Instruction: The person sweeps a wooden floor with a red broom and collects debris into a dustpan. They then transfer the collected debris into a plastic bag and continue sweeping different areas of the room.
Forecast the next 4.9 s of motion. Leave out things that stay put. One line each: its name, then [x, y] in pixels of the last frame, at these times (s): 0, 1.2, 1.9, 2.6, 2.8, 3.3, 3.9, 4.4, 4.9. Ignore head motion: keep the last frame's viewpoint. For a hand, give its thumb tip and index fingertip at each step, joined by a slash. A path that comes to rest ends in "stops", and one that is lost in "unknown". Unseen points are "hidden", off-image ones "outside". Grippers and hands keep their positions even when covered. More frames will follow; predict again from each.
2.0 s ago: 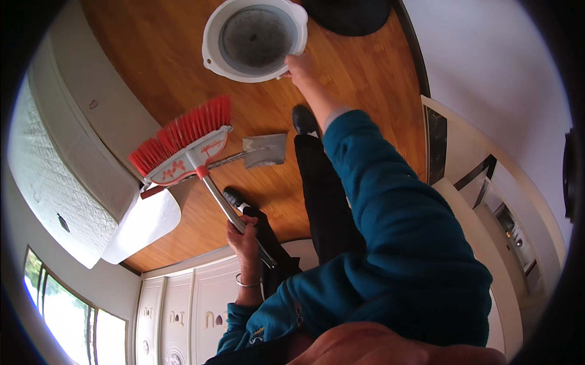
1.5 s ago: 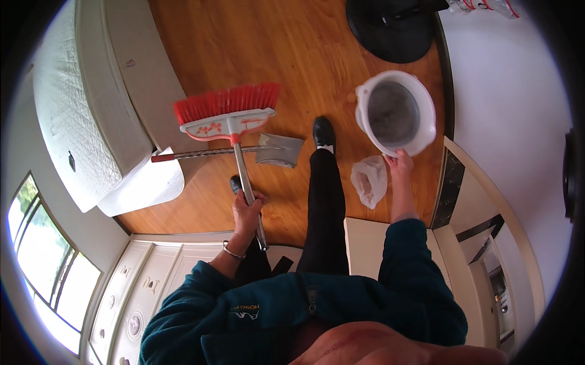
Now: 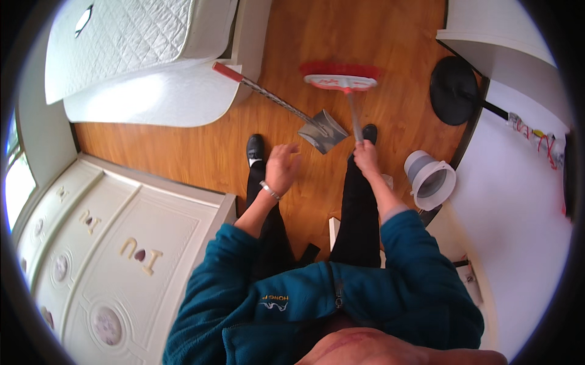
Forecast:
red broom with metal handle: [346, 89] outside outside outside outside outside hidden hidden hidden
left hand: [297, 157]/[296, 146] outside outside outside outside outside unknown
right hand: [355, 141]/[356, 148] [310, 25]/[305, 30] [291, 21]/[289, 26] outside outside outside outside unknown

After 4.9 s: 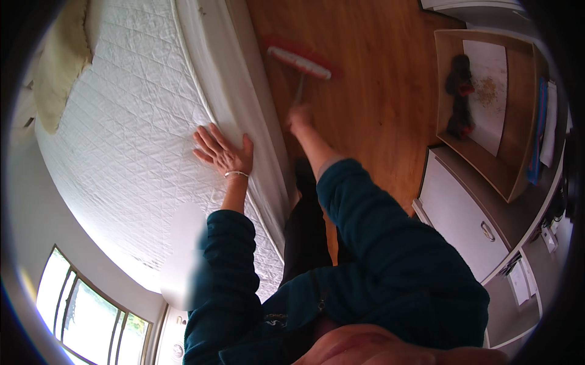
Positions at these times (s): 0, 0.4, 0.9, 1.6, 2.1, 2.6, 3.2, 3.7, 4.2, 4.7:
red broom with metal handle: [302, 70] [286, 32] outside outside outside outside [353, 8] [392, 45] outside [413, 19]
right hand: [295, 102]/[292, 108] [279, 64]/[279, 70] [274, 27]/[271, 31] [264, 0]/[267, 2] outside outside [389, 35]/[386, 32] [425, 86]/[425, 80] outside [449, 49]/[446, 46]

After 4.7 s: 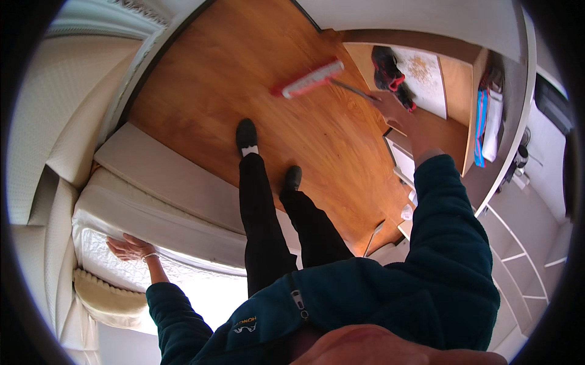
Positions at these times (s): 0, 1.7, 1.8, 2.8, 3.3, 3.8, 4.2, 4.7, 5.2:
red broom with metal handle: [322, 80] [372, 163] [369, 159] [356, 172] [336, 178] [377, 196] [373, 157] [379, 168] [390, 178]
left hand: [122, 233]/[105, 238] [321, 242]/[319, 229] [322, 242]/[320, 230] [317, 238]/[313, 229] [319, 240]/[315, 232] [320, 240]/[316, 233] [316, 237]/[312, 231] [312, 238]/[307, 232] [312, 242]/[308, 235]
right hand: [370, 100]/[365, 92] [383, 200]/[384, 193] [381, 196]/[382, 188] [378, 199]/[375, 190] [360, 196]/[353, 188] [391, 216]/[389, 209] [384, 182]/[383, 174] [385, 190]/[384, 184] [388, 198]/[387, 193]

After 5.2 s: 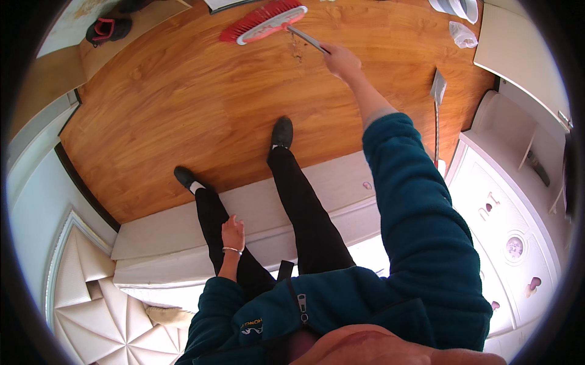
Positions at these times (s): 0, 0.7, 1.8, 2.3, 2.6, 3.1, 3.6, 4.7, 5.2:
red broom with metal handle: [280, 26] [349, 55] [338, 65] [228, 103] [169, 127] [354, 63] [401, 60] [379, 64] [325, 139]
left hand: [241, 222]/[235, 215] [250, 213]/[244, 199] [265, 225]/[254, 211] [259, 224]/[248, 209] [259, 225]/[247, 211] [297, 215]/[285, 205] [296, 214]/[284, 205] [293, 215]/[281, 205] [289, 215]/[277, 205]
right hand: [326, 52]/[321, 44] [386, 94]/[382, 84] [394, 87]/[383, 77] [292, 119]/[286, 105] [204, 127]/[200, 121] [403, 69]/[390, 63] [451, 88]/[442, 78] [428, 68]/[412, 61] [386, 140]/[376, 131]

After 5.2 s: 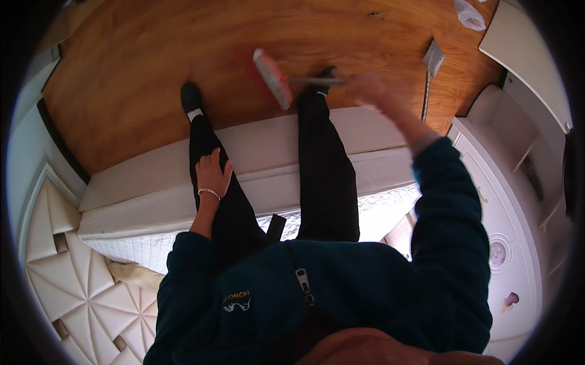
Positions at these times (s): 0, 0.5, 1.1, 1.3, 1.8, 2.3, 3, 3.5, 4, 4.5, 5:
red broom with metal handle: [280, 79] [345, 24] [334, 15] [279, 12] [114, 97] [149, 66] [130, 122] [229, 64] [110, 107] [72, 175] [86, 160]
left hand: [230, 162]/[218, 149] [231, 163]/[220, 150] [227, 160]/[215, 149] [210, 165]/[199, 156] [133, 216]/[123, 231] [132, 212]/[123, 228] [128, 209]/[120, 228] [132, 209]/[123, 226] [138, 207]/[127, 223] [104, 232]/[101, 240] [94, 225]/[92, 232]
right hand: [354, 88]/[344, 77] [400, 39]/[396, 34] [405, 51]/[410, 52] [358, 40]/[364, 43] [137, 80]/[143, 77] [177, 42]/[172, 36] [151, 94]/[153, 89] [268, 51]/[275, 43] [131, 105]/[137, 104] [85, 172]/[84, 168] [90, 155]/[90, 151]

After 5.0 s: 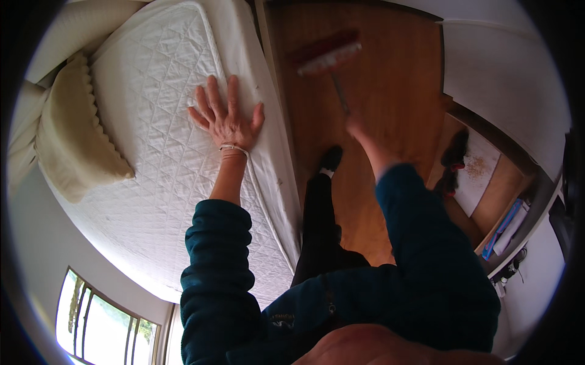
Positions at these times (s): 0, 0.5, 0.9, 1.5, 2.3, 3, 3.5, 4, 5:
red broom with metal handle: [331, 67] [380, 39] [387, 128] [347, 100] [374, 231] [418, 162] [427, 154] [403, 215] [337, 272]
left hand: [260, 105]/[236, 76] [254, 103]/[229, 78] [251, 104]/[226, 76] [233, 95]/[210, 69] [326, 229]/[337, 216] [344, 237]/[346, 227] [343, 232]/[345, 222] [345, 228]/[349, 218] [372, 268]/[374, 265]
right hand: [348, 114]/[345, 101] [385, 88]/[386, 75] [389, 172]/[392, 162] [353, 156]/[352, 140] [367, 258]/[369, 251] [403, 199]/[407, 190] [417, 180]/[417, 175] [388, 238]/[390, 231] [324, 276]/[323, 276]

